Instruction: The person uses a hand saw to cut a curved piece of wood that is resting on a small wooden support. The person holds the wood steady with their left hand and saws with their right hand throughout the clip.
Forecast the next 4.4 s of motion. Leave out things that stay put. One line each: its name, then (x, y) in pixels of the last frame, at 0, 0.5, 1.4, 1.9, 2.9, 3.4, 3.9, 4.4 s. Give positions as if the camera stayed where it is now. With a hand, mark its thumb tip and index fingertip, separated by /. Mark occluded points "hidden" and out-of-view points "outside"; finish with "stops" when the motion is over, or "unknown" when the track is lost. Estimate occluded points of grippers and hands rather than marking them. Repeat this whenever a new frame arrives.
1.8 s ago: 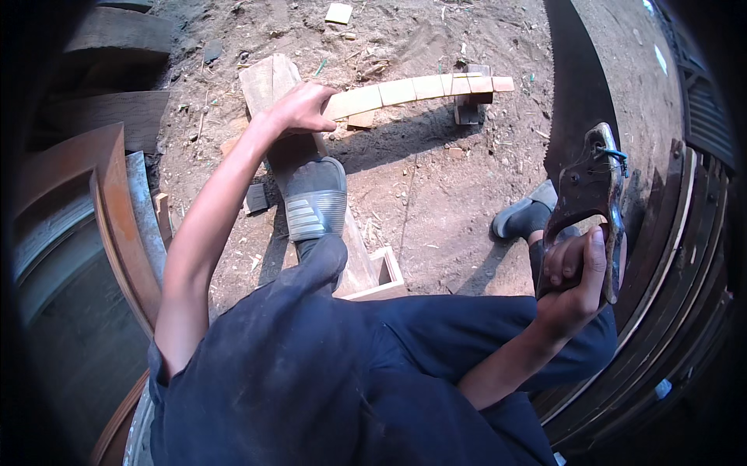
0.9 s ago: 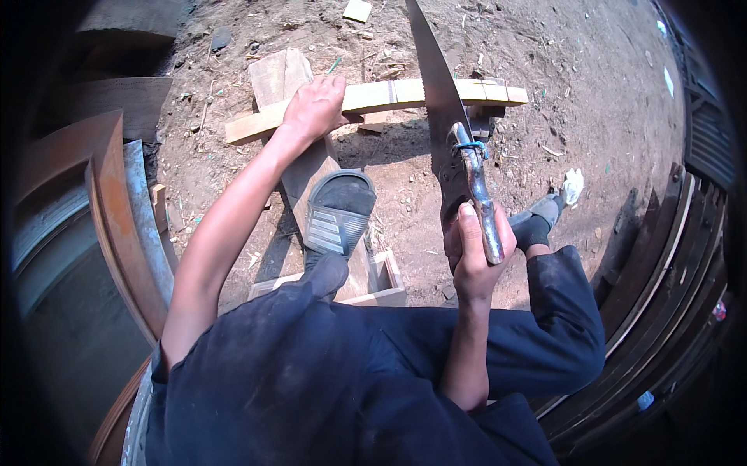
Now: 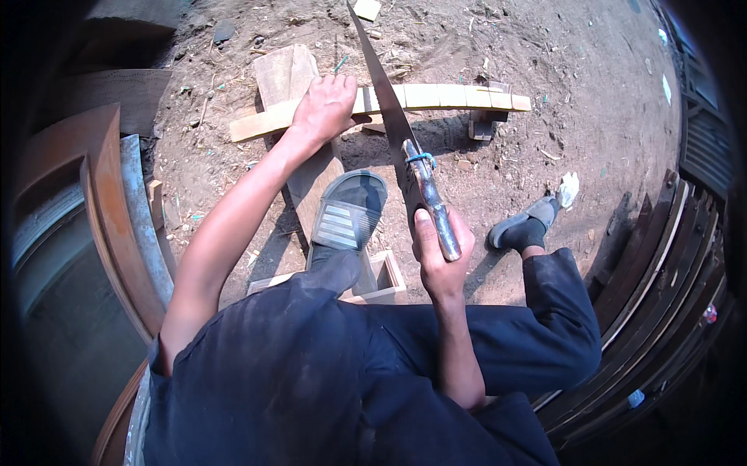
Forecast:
hand saw with wooden handle: (404, 142) (398, 147) (397, 152) (401, 155) (397, 148) (393, 165) (398, 160) (396, 175)
right hand: (419, 213)/(421, 227) (405, 216)/(406, 229) (401, 223)/(403, 235) (402, 223)/(404, 238) (400, 214)/(402, 229) (394, 233)/(397, 245) (401, 229)/(400, 241) (399, 243)/(399, 254)

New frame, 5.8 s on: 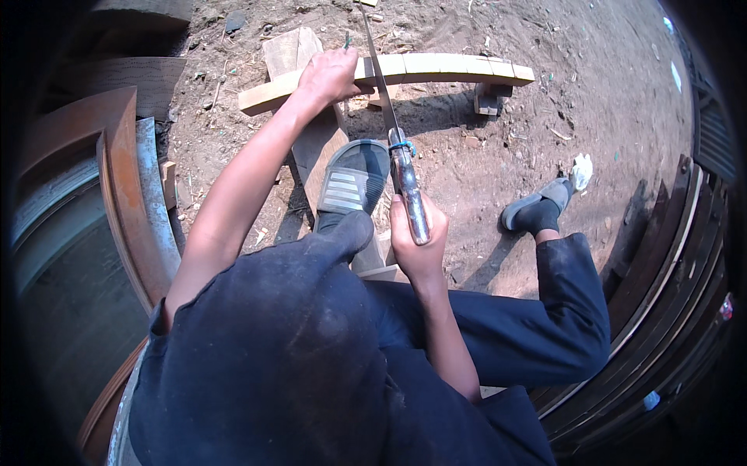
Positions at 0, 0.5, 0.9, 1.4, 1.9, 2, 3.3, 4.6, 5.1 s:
hand saw with wooden handle: (393, 128) (393, 115) (390, 104) (394, 127) (398, 118) (395, 109) (393, 113) (395, 126) (391, 104)
right hand: (396, 197)/(397, 208) (395, 189)/(395, 198) (391, 178)/(393, 191) (396, 198)/(397, 209) (403, 187)/(403, 199) (402, 183)/(402, 195) (397, 182)/(397, 195) (404, 195)/(404, 207) (400, 178)/(401, 192)

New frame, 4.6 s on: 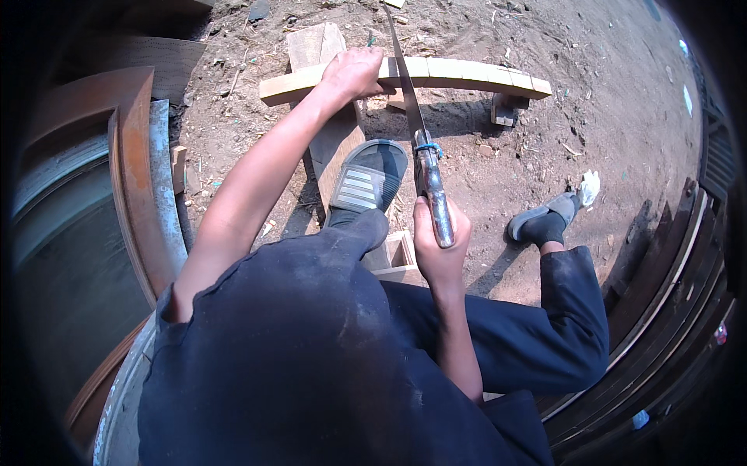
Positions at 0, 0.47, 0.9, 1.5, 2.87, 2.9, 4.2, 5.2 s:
hand saw with wooden handle: (419, 130) (417, 108) (419, 124) (416, 102) (418, 112) (414, 106) (422, 129) (419, 133)
right hand: (423, 198)/(421, 210) (419, 182)/(419, 195) (420, 195)/(420, 209) (415, 175)/(414, 187) (415, 185)/(416, 199) (414, 180)/(415, 194) (421, 196)/(421, 207) (419, 197)/(418, 206)

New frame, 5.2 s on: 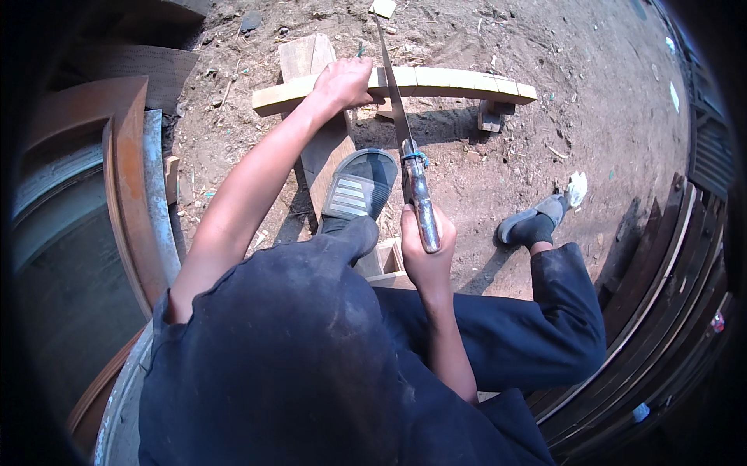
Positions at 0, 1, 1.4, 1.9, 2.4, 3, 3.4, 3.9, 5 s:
hand saw with wooden handle: (406, 140) (403, 115) (400, 122) (406, 129) (410, 118) (408, 110) (401, 104) (402, 120) (397, 104)
right hand: (408, 203)/(407, 211) (406, 180)/(407, 194) (399, 190)/(402, 203) (410, 195)/(408, 204) (408, 184)/(413, 202) (412, 171)/(411, 188) (406, 159)/(407, 181) (408, 180)/(406, 194) (402, 163)/(400, 173)

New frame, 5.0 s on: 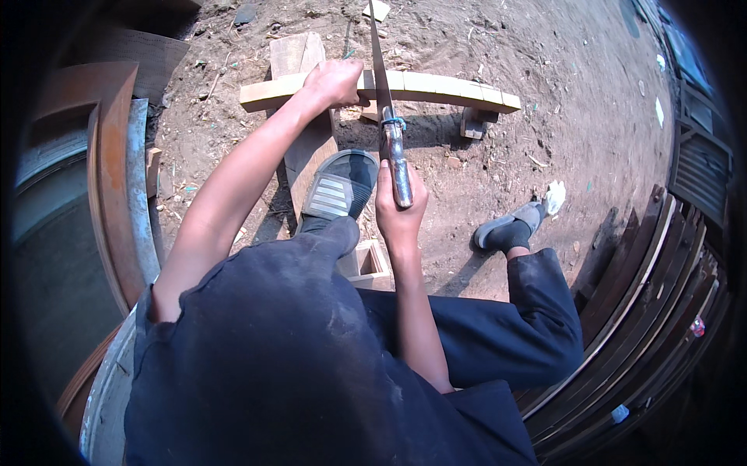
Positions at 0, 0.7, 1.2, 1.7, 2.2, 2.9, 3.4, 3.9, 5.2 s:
hand saw with wooden handle: (385, 108) (389, 106) (384, 125) (383, 132) (389, 103) (389, 114) (389, 104) (388, 133) (383, 117)
right hand: (386, 167)/(384, 176) (381, 162)/(381, 174) (380, 183)/(378, 194) (374, 191)/(372, 200) (385, 165)/(385, 181) (386, 176)/(385, 190) (387, 166)/(385, 180) (384, 195)/(382, 205) (376, 176)/(373, 181)

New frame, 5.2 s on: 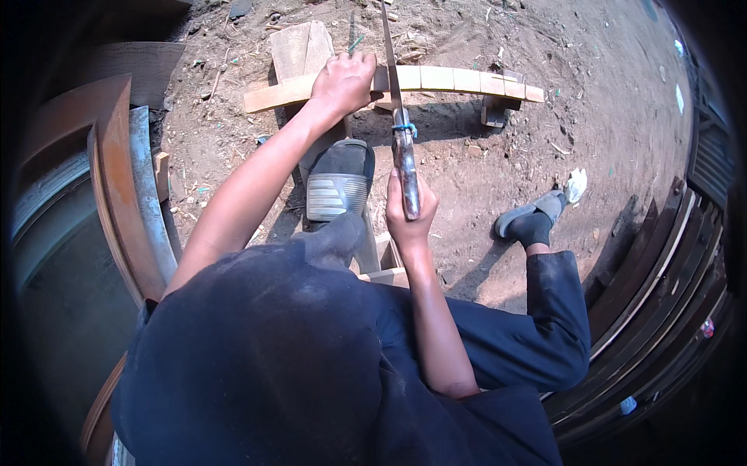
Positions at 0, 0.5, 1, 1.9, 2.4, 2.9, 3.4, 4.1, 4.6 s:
hand saw with wooden handle: (399, 111) (402, 100) (402, 95) (389, 98) (400, 103) (403, 123) (410, 137) (406, 100) (397, 97)
right hand: (394, 174)/(391, 179) (397, 161)/(394, 173) (397, 157)/(395, 172) (382, 160)/(382, 168) (396, 169)/(395, 176) (400, 186)/(399, 196) (409, 197)/(406, 207) (407, 162)/(405, 171) (396, 160)/(394, 166)

